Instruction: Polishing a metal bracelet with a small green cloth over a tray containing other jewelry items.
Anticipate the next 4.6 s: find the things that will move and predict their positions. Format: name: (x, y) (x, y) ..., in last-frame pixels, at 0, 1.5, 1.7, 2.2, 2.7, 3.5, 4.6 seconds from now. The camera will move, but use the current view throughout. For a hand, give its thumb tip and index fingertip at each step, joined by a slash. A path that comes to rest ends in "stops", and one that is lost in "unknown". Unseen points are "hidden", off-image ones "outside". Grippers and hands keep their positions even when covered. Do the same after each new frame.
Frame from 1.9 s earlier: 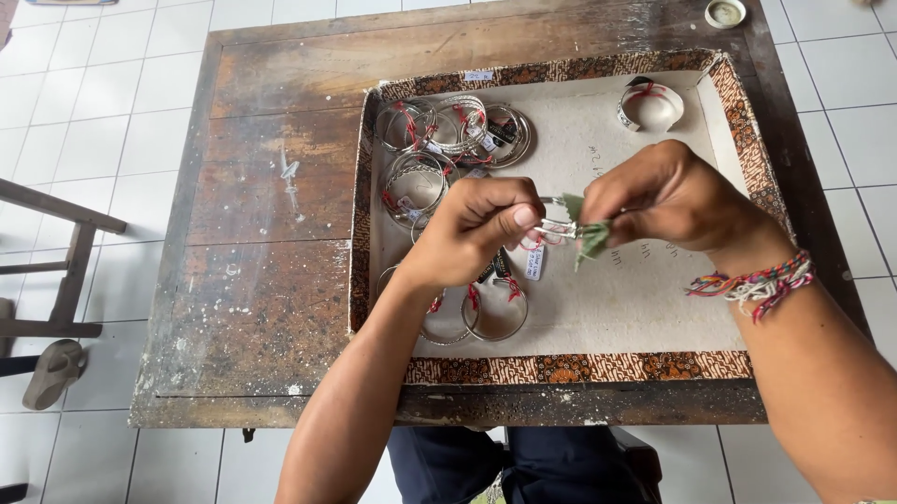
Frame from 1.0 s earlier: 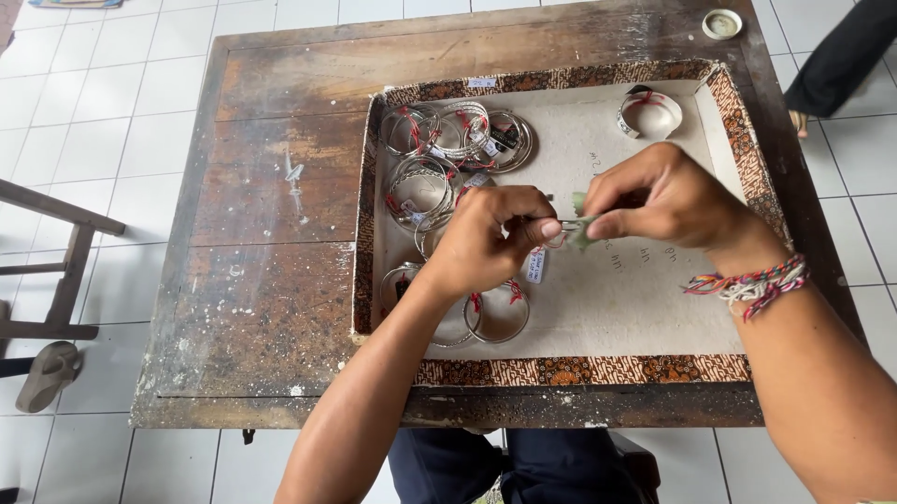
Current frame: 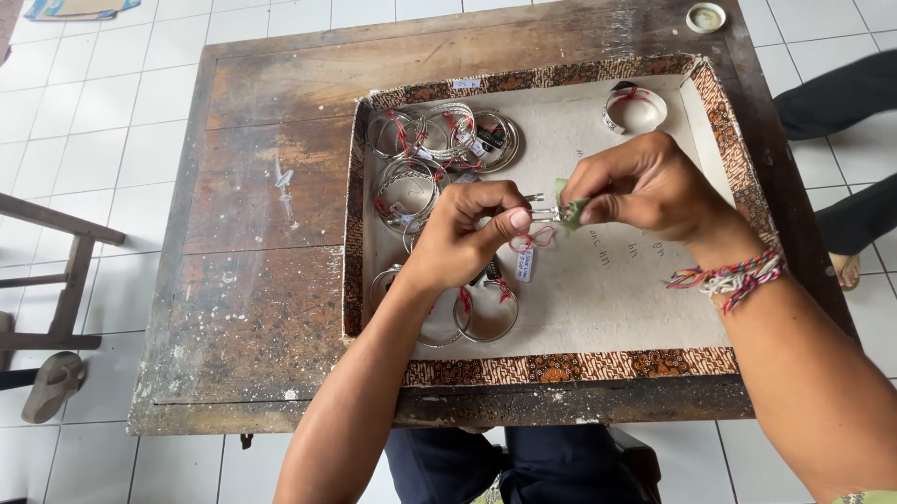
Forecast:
silver cuff bracelet with red string and tag: (544, 213) (556, 204) (557, 198) (550, 196) (553, 192) (547, 196) (551, 181)
small green polishing cloth: (569, 210) (559, 174) (557, 168) (550, 174) (557, 159) (551, 173) (554, 160)
left hand: (535, 213)/(528, 232) (551, 223)/(552, 238) (555, 220)/(554, 241) (549, 212)/(550, 236) (559, 221)/(559, 249) (548, 209)/(546, 247) (542, 209)/(545, 240)
right hand: (571, 220)/(571, 220) (564, 150)/(555, 150) (569, 153)/(557, 149) (563, 163)/(546, 153) (565, 152)/(565, 145) (563, 164)/(549, 163) (556, 153)/(561, 143)

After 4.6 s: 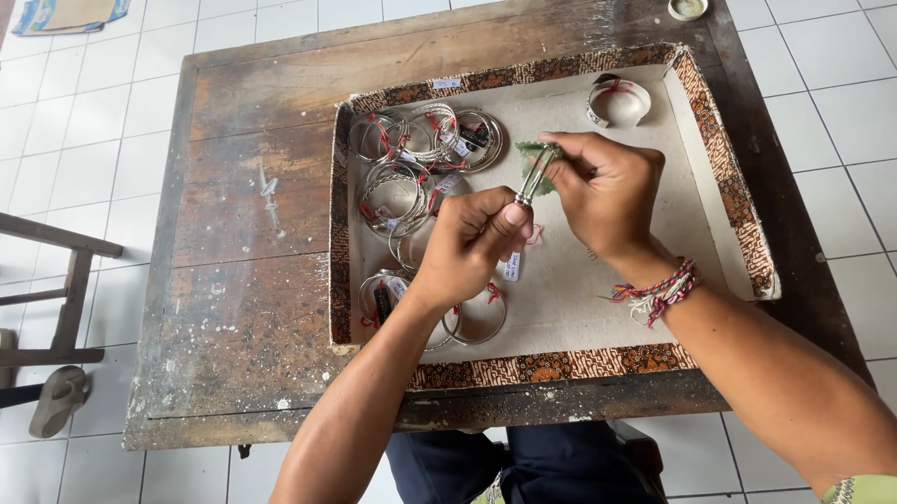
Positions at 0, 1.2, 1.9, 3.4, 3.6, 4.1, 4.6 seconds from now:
silver cuff bracelet with red string and tag: (533, 179) (519, 211) (518, 197) (517, 213) (494, 179) (522, 189) (502, 157)
small green polishing cloth: (535, 158) (508, 189) (520, 174) (532, 216) (527, 200) (524, 173) (538, 192)
left hand: (524, 208)/(529, 239) (515, 194)/(521, 231) (516, 196)/(519, 231) (509, 185)/(510, 211) (467, 162)/(484, 195) (522, 199)/(528, 205) (459, 164)/(481, 185)
right hand: (538, 150)/(541, 141) (521, 173)/(506, 183) (535, 163)/(529, 165) (530, 195)/(521, 205) (527, 187)/(517, 184) (539, 169)/(521, 156) (553, 173)/(547, 162)

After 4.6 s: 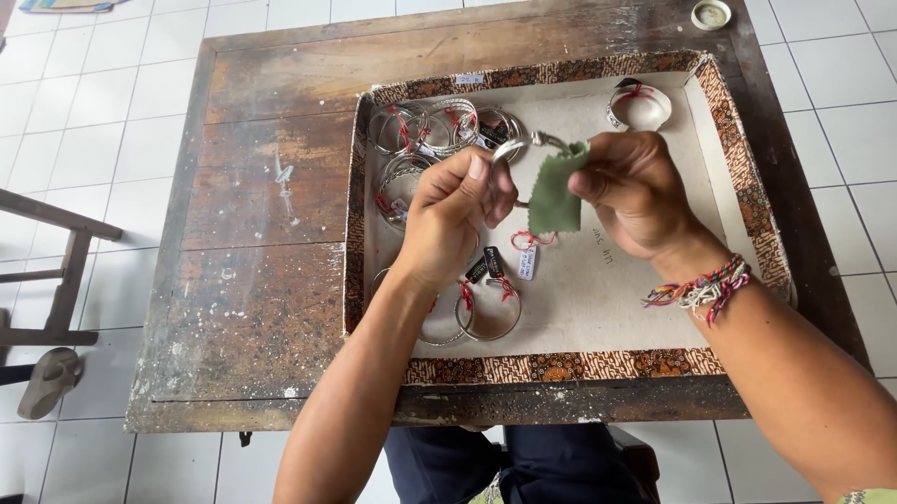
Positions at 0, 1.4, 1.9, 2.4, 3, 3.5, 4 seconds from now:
silver cuff bracelet with red string and tag: (524, 154) (537, 194) (539, 195) (560, 186) (566, 206) (550, 201) (547, 191)
small green polishing cloth: (556, 192) (550, 206) (551, 208) (571, 176) (555, 178) (553, 184) (548, 182)
left hand: (483, 159)/(503, 181) (531, 187)/(518, 224) (532, 188)/(519, 224) (571, 221)/(569, 220) (574, 222)/(562, 239) (558, 208)/(555, 238) (554, 199)/(556, 229)
right hand: (572, 173)/(567, 162) (538, 190)/(535, 188) (540, 190)/(536, 196) (577, 140)/(563, 149) (557, 154)/(553, 160) (560, 160)/(553, 156) (550, 165)/(544, 160)

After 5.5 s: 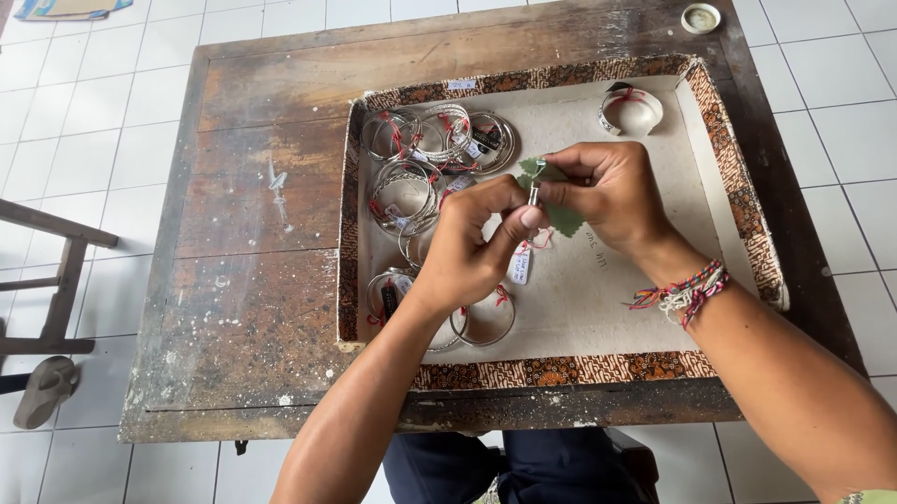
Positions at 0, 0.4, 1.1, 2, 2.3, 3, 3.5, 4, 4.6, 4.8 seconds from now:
silver cuff bracelet with red string and tag: (534, 193) (538, 198) (550, 206) (534, 192) (538, 189) (537, 188) (536, 186) (534, 181) (521, 171) (520, 192)
small green polishing cloth: (552, 199) (550, 194) (528, 177) (529, 179) (530, 169) (529, 164) (527, 166) (528, 160) (575, 132) (546, 172)
left hand: (540, 210)/(535, 231) (544, 208)/(542, 234) (559, 227)/(544, 241) (538, 206)/(545, 231) (536, 203)/(545, 226) (537, 205)/(543, 228) (539, 201)/(551, 224) (534, 195)/(550, 213) (505, 182)/(519, 201) (517, 187)/(530, 214)
right hand: (530, 190)/(534, 166) (535, 180)/(537, 167) (536, 178)/(532, 173) (558, 162)/(550, 158) (551, 165)/(552, 164) (552, 161)/(555, 162) (535, 175)/(538, 178) (548, 167)/(546, 168) (599, 115)/(598, 117) (551, 168)/(537, 154)

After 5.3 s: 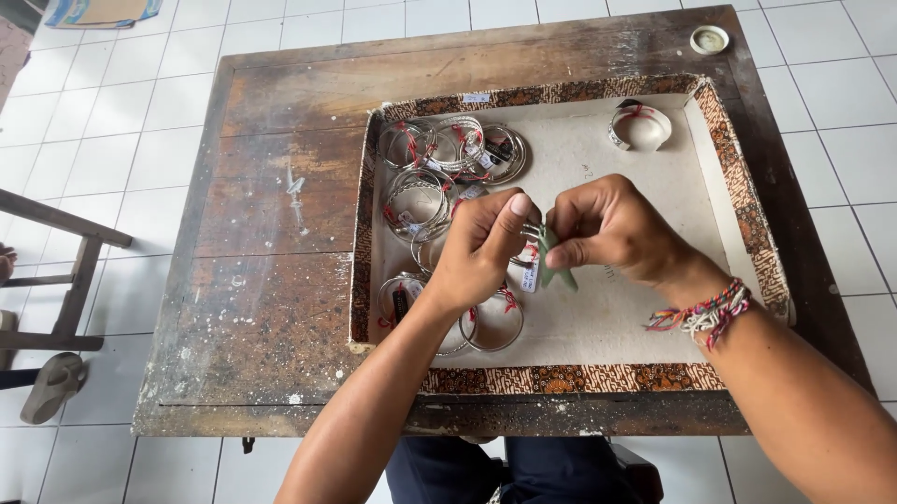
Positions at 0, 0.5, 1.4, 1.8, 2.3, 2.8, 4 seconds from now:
silver cuff bracelet with red string and tag: (533, 235) (543, 241) (537, 224) (534, 210) (540, 213) (544, 218) (540, 224)
small green polishing cloth: (551, 260) (568, 273) (551, 256) (558, 233) (572, 232) (570, 234) (586, 239)
left hand: (524, 196)/(537, 236) (547, 211)/(530, 253) (526, 193)/(517, 239) (510, 190)/(517, 218) (514, 195)/(532, 215) (529, 212)/(532, 232) (519, 217)/(525, 249)
right hand: (538, 265)/(548, 259) (543, 252)/(542, 257) (544, 230)/(540, 239) (565, 215)/(557, 226) (580, 217)/(570, 225) (569, 211)/(560, 226) (588, 218)/(576, 246)

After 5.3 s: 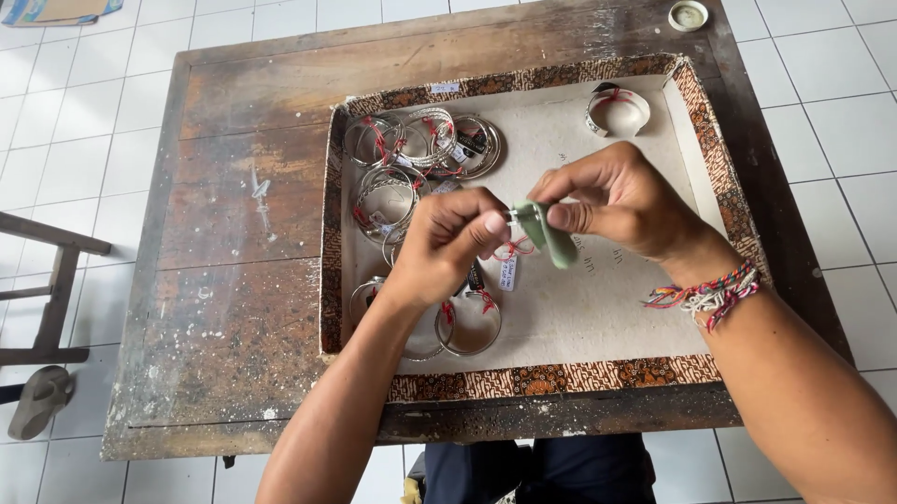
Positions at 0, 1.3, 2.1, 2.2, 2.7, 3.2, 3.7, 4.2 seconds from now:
silver cuff bracelet with red string and tag: (516, 217) (529, 208) (524, 250) (510, 236) (523, 235) (516, 228) (509, 205) (523, 230)
small green polishing cloth: (547, 234) (581, 230) (559, 280) (559, 256) (562, 262) (543, 245) (533, 212) (563, 243)
left hand: (503, 215)/(505, 242) (495, 219)/(525, 232) (529, 265)/(512, 280) (530, 258)/(525, 260) (515, 235)/(513, 268) (512, 223)/(512, 250) (502, 204)/(504, 236) (514, 226)/(515, 258)
right hand: (537, 223)/(529, 229) (578, 202)/(558, 218) (526, 264)/(532, 280) (532, 235)/(540, 260) (534, 242)/(550, 264) (521, 227)/(527, 245) (540, 178)/(508, 176) (538, 225)/(543, 235)

